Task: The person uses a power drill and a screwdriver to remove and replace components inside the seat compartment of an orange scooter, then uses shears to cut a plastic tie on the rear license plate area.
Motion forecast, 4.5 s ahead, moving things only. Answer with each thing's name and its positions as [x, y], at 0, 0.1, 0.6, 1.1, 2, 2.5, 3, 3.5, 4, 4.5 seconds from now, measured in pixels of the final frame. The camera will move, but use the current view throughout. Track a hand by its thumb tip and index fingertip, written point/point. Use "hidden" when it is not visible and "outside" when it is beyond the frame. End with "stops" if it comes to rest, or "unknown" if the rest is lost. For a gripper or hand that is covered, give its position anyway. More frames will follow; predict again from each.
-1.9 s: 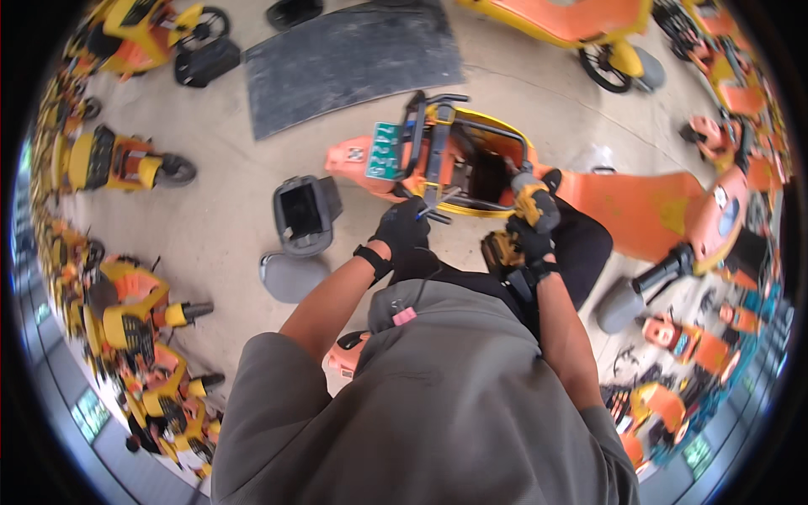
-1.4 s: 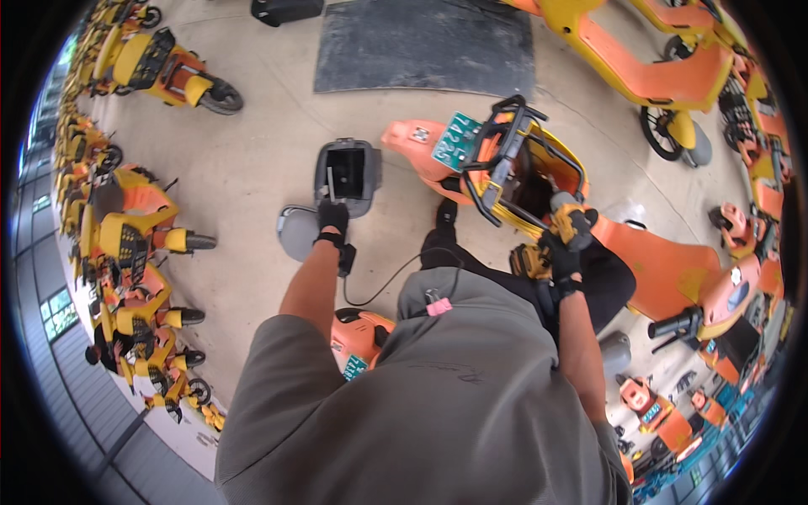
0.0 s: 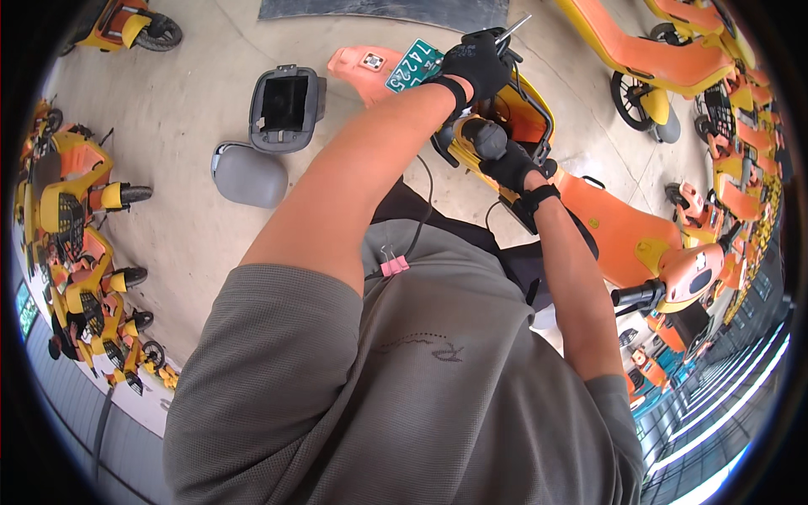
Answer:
yellow and black cordless drill: [482, 138] [484, 137] [494, 130] [491, 143] [496, 130] [499, 130] [497, 131] stops
left hand: [505, 59]/[492, 39] [506, 59]/[492, 40] [509, 59]/[493, 40] [512, 62]/[496, 49] [511, 63]/[497, 56] [510, 61]/[495, 53] [512, 60]/[493, 48] stops

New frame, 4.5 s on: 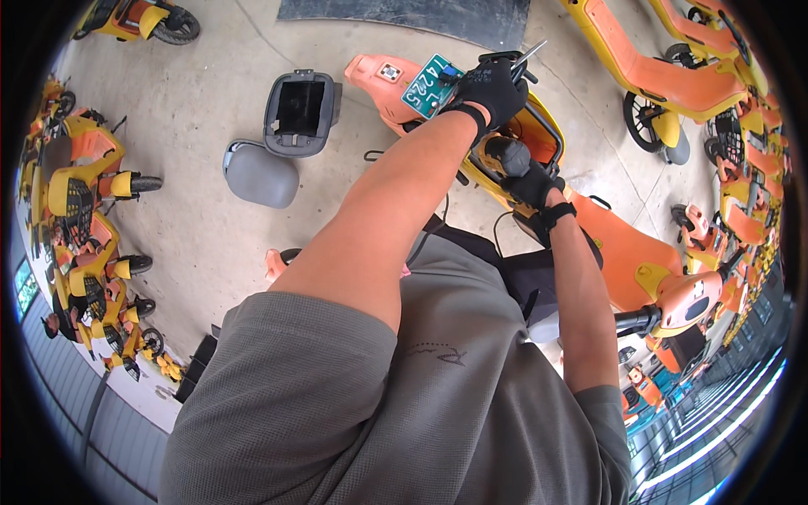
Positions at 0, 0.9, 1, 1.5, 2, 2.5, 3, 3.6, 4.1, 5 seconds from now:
yellow and black cordless drill: [508, 157] [511, 177] [513, 179] [510, 185] [508, 195] [505, 191] [514, 190] [511, 190] [538, 155] [537, 98]
blue-handled screwdriver: [525, 57] [521, 56] [522, 55] [479, 153] [474, 143] [472, 155] [309, 119] [490, 55] [507, 52] [512, 55]
left hand: [525, 85]/[505, 69] [524, 80]/[502, 64] [521, 75]/[500, 64] [462, 152]/[464, 140] [455, 138]/[457, 132] [451, 153]/[450, 147] [317, 131]/[308, 132] [487, 69]/[468, 73] [512, 64]/[491, 73] [511, 74]/[493, 78]
right hand: [503, 183]/[503, 165] [497, 195]/[502, 179] [496, 192]/[502, 178] [490, 200]/[491, 202] [487, 205]/[491, 206] [486, 204]/[489, 201] [491, 201]/[494, 200] [489, 204]/[492, 202] [515, 170]/[516, 168] [523, 122]/[522, 121]

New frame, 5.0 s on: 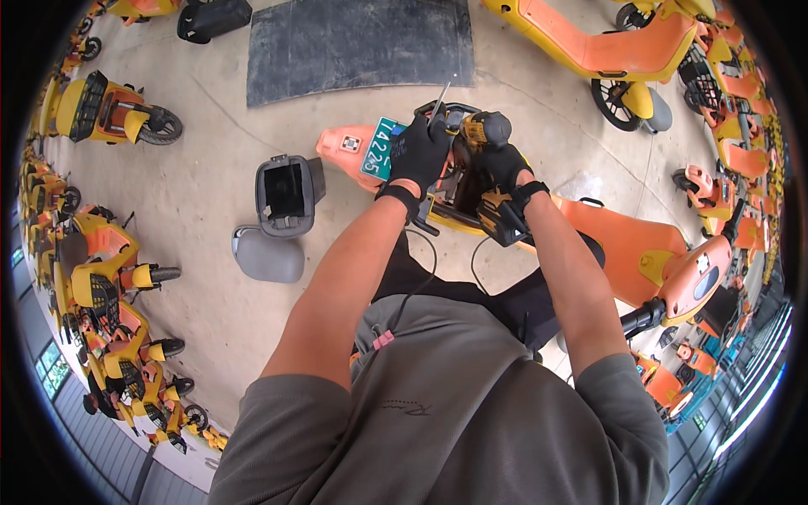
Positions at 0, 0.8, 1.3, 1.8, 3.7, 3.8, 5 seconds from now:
yellow and black cordless drill: [485, 130] [473, 122] [474, 121] [474, 120] [477, 118] [477, 118] [508, 136]
right hand: [476, 159]/[478, 157] [469, 151]/[477, 162] [471, 150]/[477, 159] [470, 149]/[476, 159] [474, 150]/[482, 155] [474, 149]/[481, 155] [493, 166]/[492, 162]

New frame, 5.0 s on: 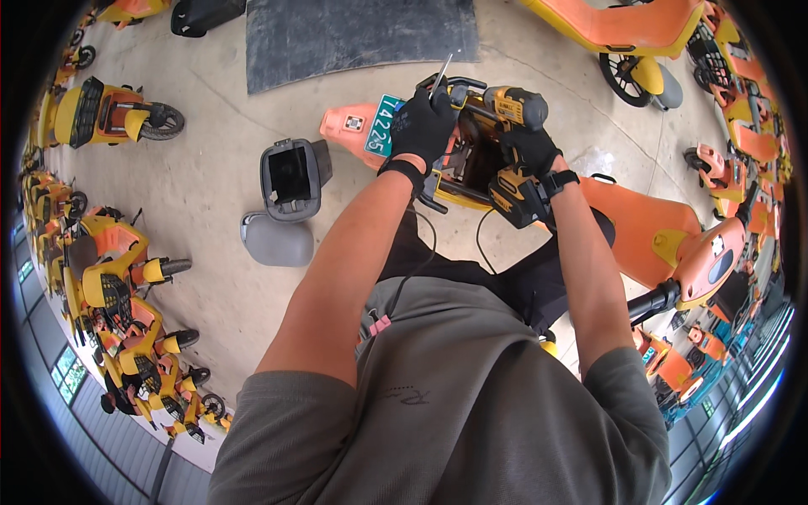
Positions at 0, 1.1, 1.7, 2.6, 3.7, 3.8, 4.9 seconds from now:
yellow and black cordless drill: [515, 110] [530, 203] [514, 204] [486, 227] [534, 221] [536, 217] [545, 171]
blue-handled screwdriver: [439, 78] [423, 75] [406, 86] [443, 86] [410, 206] [370, 205] [432, 82]
left hand: [444, 94]/[432, 106] [436, 88]/[419, 94] [430, 112]/[428, 112] [438, 108]/[431, 97] [410, 219]/[407, 212] [375, 214]/[370, 210] [439, 99]/[426, 107]
right hand: [501, 141]/[500, 137] [506, 198]/[517, 193] [495, 206]/[502, 188] [499, 221]/[492, 204] [506, 214]/[515, 202] [509, 212]/[520, 201] [513, 177]/[518, 175]

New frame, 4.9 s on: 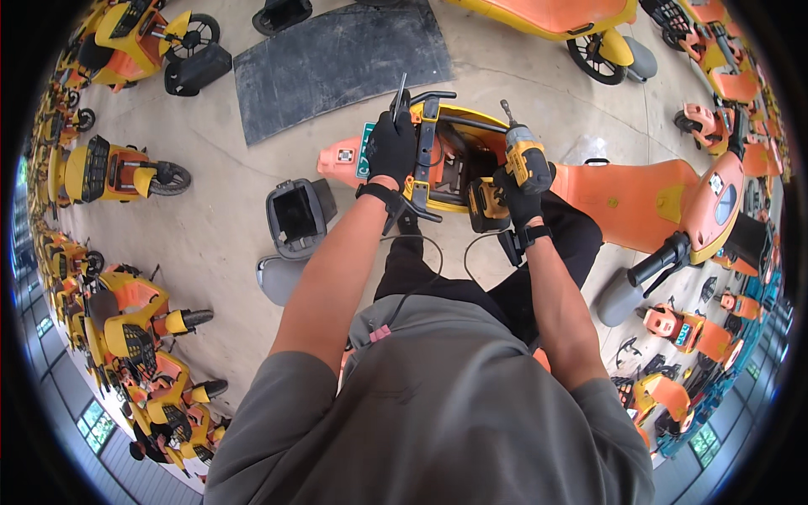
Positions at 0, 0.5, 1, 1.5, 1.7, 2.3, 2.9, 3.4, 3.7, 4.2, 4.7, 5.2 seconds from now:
yellow and black cordless drill: [526, 162] [481, 126] [461, 115] [444, 102] [445, 98] [441, 94] [445, 98] stops
right hand: [497, 174]/[502, 171] [473, 154]/[474, 152] [455, 144]/[462, 143] [448, 130]/[458, 134] [449, 128]/[456, 134] [449, 125]/[459, 133] [460, 129]/[463, 131] [452, 130]/[458, 139] [456, 131]/[459, 133] [455, 129]/[459, 132] [458, 129]/[460, 131] [450, 128]/[461, 133]

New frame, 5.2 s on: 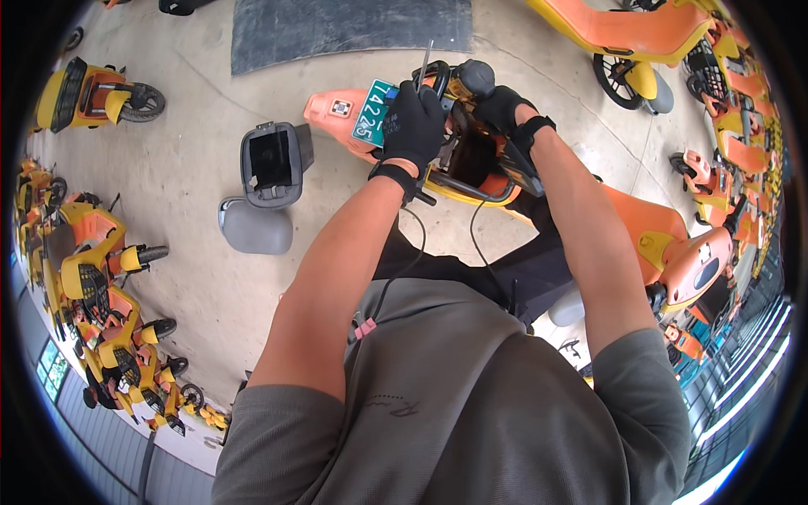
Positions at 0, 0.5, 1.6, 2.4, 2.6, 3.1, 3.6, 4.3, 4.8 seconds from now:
yellow and black cordless drill: [471, 81] [472, 94] [494, 116] [534, 177] [539, 197] [544, 257] [507, 256] [459, 241] [446, 236]
blue-handled screwdriver: [424, 69] [423, 69] [422, 70] [411, 67] [408, 64] [336, 82] [312, 172] [297, 257] [291, 266]
left hand: [430, 93]/[420, 99] [431, 92]/[420, 97] [428, 93]/[418, 98] [418, 96]/[410, 98] [414, 99]/[411, 96] [351, 106]/[348, 106] [315, 239]/[317, 246] [306, 269]/[308, 270] [299, 274]/[302, 274]
right hand: [470, 111]/[479, 119] [469, 122]/[475, 123] [480, 143]/[477, 132] [504, 182]/[514, 171] [509, 196]/[524, 183] [509, 254]/[524, 238] [472, 258]/[481, 246] [447, 264]/[448, 247] [434, 249]/[437, 244]

